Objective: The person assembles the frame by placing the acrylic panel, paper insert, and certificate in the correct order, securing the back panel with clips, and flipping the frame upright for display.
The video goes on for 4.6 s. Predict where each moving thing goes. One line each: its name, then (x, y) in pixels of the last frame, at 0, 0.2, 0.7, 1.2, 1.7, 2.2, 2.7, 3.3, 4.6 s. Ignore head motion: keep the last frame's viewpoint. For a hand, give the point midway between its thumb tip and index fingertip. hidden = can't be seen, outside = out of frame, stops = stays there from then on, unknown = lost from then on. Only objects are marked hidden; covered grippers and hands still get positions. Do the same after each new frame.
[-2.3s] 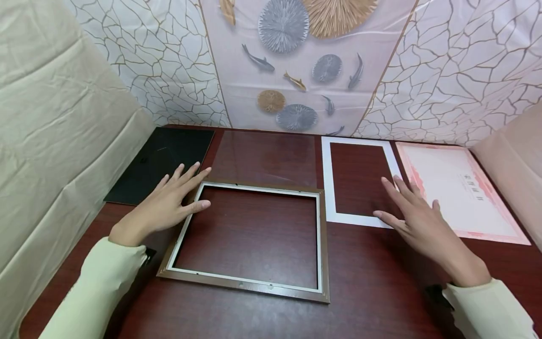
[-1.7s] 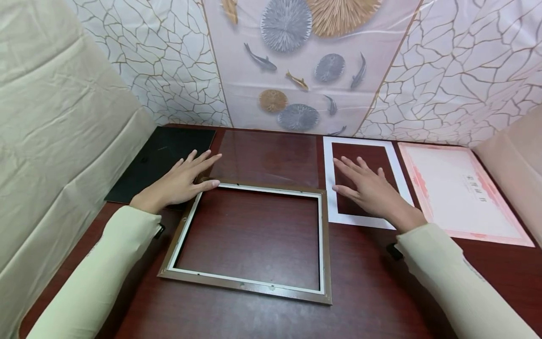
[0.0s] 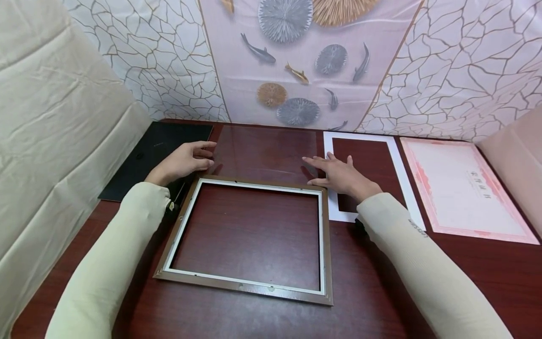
left hand: (221, 153) (219, 152) (216, 149) (216, 148) (215, 145) (217, 145) (218, 145) (224, 161) (225, 163)

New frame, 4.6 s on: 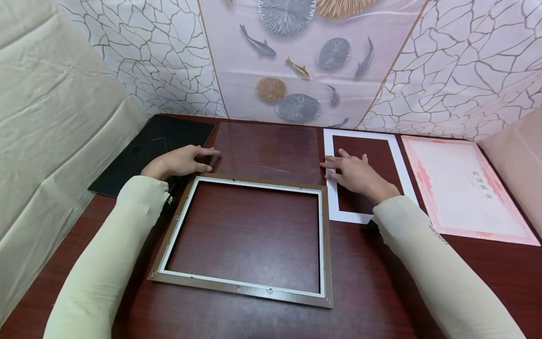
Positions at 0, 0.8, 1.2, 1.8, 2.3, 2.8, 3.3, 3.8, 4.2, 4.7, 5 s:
clear acrylic sheet: (267, 150) (267, 148) (267, 148) (267, 147) (266, 146) (267, 145) (266, 145) (265, 150) (264, 157) (260, 186) (257, 204)
right hand: (329, 171) (325, 160) (322, 160) (320, 149) (326, 149) (327, 148) (327, 148) (329, 153) (331, 161) (335, 187) (335, 205)

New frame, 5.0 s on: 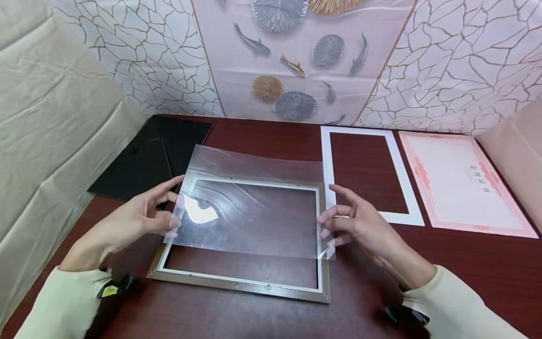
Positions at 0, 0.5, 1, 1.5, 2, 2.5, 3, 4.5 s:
clear acrylic sheet: (253, 202) (251, 220) (249, 229) (249, 229) stops
left hand: (189, 199) (181, 215) (179, 222) (180, 224) (184, 226) (184, 226) (187, 233) (196, 247)
right hand: (331, 202) (329, 221) (326, 228) stops

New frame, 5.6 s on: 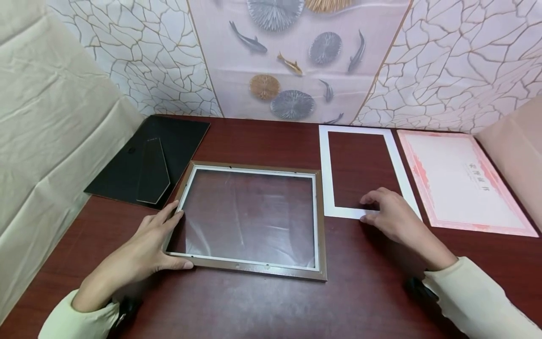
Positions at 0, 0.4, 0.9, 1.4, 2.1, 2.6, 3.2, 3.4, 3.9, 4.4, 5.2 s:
brown wooden picture frame: (248, 215) (248, 208) (250, 201) (252, 197) stops
white paper mat insert: (365, 169) (365, 170) (365, 169) (367, 166) (368, 166) (366, 165) (341, 169) (329, 172) (284, 190) (266, 195) (263, 197)
left hand: (197, 235) (199, 227) (201, 220) (201, 219) (201, 219) (196, 214) (196, 213) (197, 212) (199, 210) stops
right hand: (365, 210) (364, 213) (365, 212) (364, 207) (361, 207) (368, 210) (359, 220) (351, 223) (329, 230) (322, 232) (328, 222)

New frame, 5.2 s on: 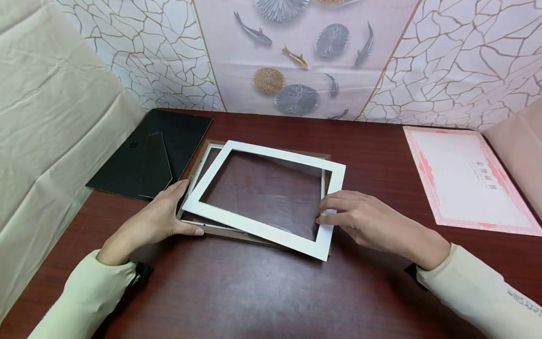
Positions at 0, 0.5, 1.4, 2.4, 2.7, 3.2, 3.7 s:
right hand: (333, 220) (326, 214) (322, 207) (323, 206) (325, 205) (365, 199) (458, 195)

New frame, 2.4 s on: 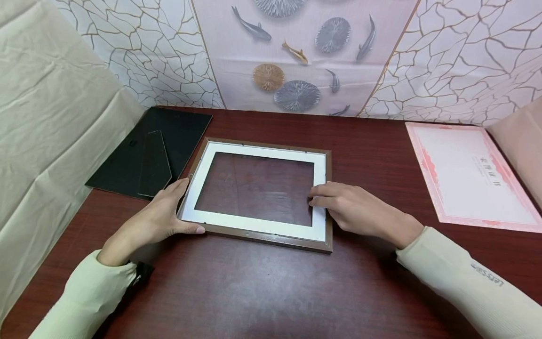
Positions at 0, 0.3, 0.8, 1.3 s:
right hand: (324, 204) (325, 203) (367, 197) (461, 192)

